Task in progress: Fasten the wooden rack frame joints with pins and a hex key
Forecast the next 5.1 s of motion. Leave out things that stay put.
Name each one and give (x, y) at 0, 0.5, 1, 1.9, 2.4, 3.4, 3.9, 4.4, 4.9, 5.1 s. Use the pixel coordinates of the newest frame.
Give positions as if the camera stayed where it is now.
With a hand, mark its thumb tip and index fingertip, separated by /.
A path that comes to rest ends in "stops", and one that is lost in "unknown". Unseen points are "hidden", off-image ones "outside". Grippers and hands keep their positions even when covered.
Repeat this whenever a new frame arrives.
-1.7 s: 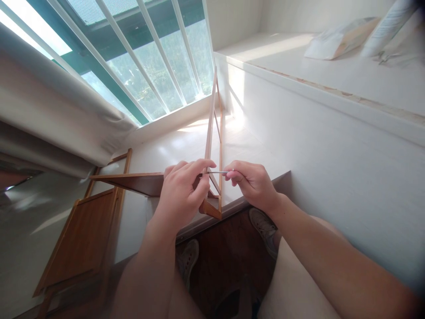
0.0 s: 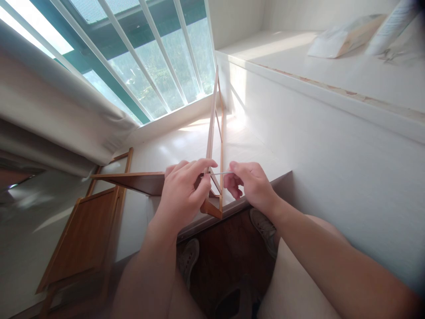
right hand: (230, 162)/(226, 188) (232, 161)/(230, 181) (229, 171)/(225, 180) (229, 172)/(221, 182) (230, 168)/(220, 184) (230, 163)/(224, 186) (230, 163)/(230, 189) (229, 164)/(230, 189) (233, 166)/(233, 185) (230, 172)/(234, 189)

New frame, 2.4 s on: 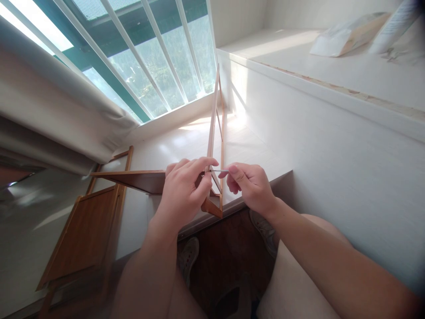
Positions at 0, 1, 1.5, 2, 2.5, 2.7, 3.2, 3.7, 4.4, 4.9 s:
right hand: (231, 166)/(221, 182) (231, 161)/(225, 185) (231, 161)/(231, 187) (230, 163)/(231, 187) (234, 164)/(233, 183) (231, 170)/(235, 187) (231, 171)/(234, 185) (230, 170)/(230, 185) (231, 166)/(228, 186) (229, 163)/(223, 188)

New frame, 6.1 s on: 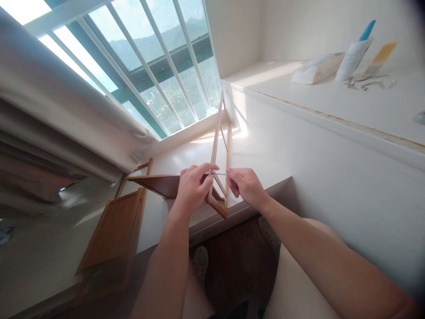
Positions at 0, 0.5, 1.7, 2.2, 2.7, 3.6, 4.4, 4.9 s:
metal hex key: (222, 174) (228, 166) (222, 173) stops
right hand: (227, 168)/(232, 190) (235, 162)/(237, 181) (227, 174)/(234, 187) (227, 173)/(234, 186) (227, 172)/(234, 186) (226, 175)/(230, 183) (226, 174)/(234, 187) (227, 170)/(232, 189)

